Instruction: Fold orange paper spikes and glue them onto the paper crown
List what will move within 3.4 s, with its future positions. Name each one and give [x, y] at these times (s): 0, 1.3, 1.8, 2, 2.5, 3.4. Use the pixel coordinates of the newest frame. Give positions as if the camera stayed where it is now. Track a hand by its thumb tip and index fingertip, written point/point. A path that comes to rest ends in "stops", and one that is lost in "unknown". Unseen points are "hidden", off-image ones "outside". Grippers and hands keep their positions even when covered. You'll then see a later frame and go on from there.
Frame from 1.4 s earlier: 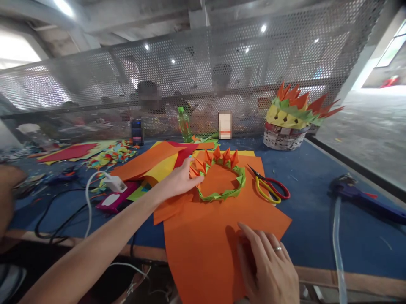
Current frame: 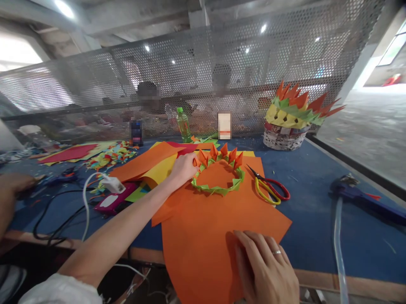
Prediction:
small orange paper piece: hidden hidden hidden hidden [211, 242] [246, 237]
small orange paper piece: hidden [177, 208] hidden hidden hidden [206, 221]
right hand: [241, 249]/[236, 232] [241, 252]/[238, 234] [244, 251]/[238, 234] [246, 250]/[242, 231] [225, 255]/[220, 233] [248, 245]/[249, 235]

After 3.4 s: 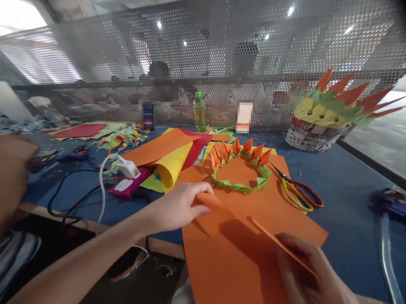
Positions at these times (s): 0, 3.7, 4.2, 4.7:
small orange paper piece: [279, 243] hidden hidden [246, 235]
small orange paper piece: [213, 213] [193, 198] stops

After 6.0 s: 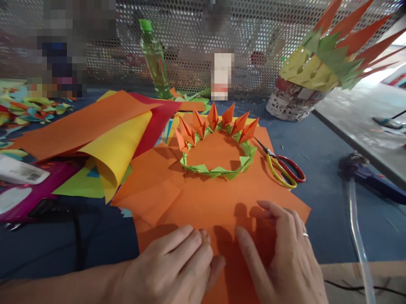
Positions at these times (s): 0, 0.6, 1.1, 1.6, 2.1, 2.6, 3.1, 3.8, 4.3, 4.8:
small orange paper piece: [222, 241] [222, 242] [221, 237] [217, 234] [212, 220] [215, 227] [233, 238] [229, 230] stops
left hand: [216, 254]/[208, 251] [210, 258]/[206, 255] [212, 244]/[208, 253] [208, 242]/[198, 265] [199, 216]/[193, 228] [200, 215]/[202, 221] [223, 266]/[225, 252] [219, 275]/[223, 256] [222, 281]/[217, 265] [219, 274]/[217, 257]
right hand: [239, 231]/[257, 207] [255, 233]/[260, 208] [246, 240]/[228, 211] [245, 234]/[226, 218] [254, 243]/[221, 208] [245, 231]/[224, 230] [258, 250]/[240, 253] [235, 262]/[232, 255] [236, 248]/[245, 250] [236, 244]/[246, 252]

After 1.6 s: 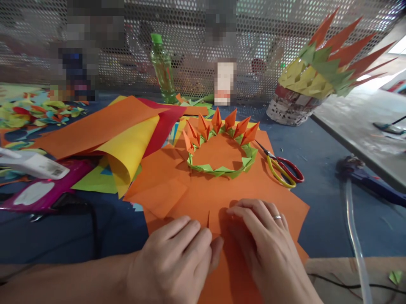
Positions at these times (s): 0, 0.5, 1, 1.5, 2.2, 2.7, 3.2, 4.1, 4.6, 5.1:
small orange paper piece: [221, 228] [217, 214] [220, 220] [237, 230] [232, 224] stops
left hand: [213, 234]/[204, 254] [206, 208]/[200, 220] [206, 208]/[208, 214] [228, 253]/[230, 242] [224, 261]/[227, 247] [227, 266]/[222, 255] [225, 260]/[221, 248] [226, 259]/[222, 247] [225, 261]/[219, 254] [227, 259]/[220, 252]
right hand: [247, 230]/[229, 214] [255, 237]/[225, 204] [247, 225]/[227, 223] [259, 243]/[243, 245] [238, 254]/[235, 247] [238, 242]/[248, 244] [239, 239]/[248, 246] [241, 238]/[250, 248] [241, 239]/[246, 229] [243, 242]/[233, 240]

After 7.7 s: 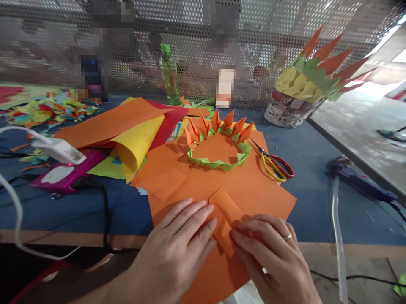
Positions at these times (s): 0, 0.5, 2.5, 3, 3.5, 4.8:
left hand: [208, 234]/[217, 223] [222, 252]/[221, 234] [220, 224]/[224, 240] [214, 219]/[214, 193] [211, 221]/[219, 192] [229, 259]/[229, 244]

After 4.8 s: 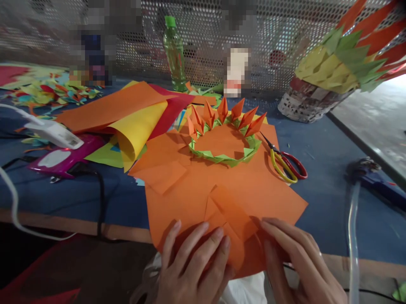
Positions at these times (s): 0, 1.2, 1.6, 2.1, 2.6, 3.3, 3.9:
left hand: [226, 262]/[227, 246] [217, 271]/[223, 242] [217, 273]/[220, 248] [217, 269]/[221, 244] [212, 251]/[223, 234] [208, 258]/[220, 237] [204, 246]/[219, 228]
right hand: [270, 245]/[260, 228] [239, 246]/[233, 243] [234, 233]/[238, 232] [234, 231]/[238, 232] [235, 234]/[240, 234] [232, 230]/[240, 233] [234, 239]/[235, 239]

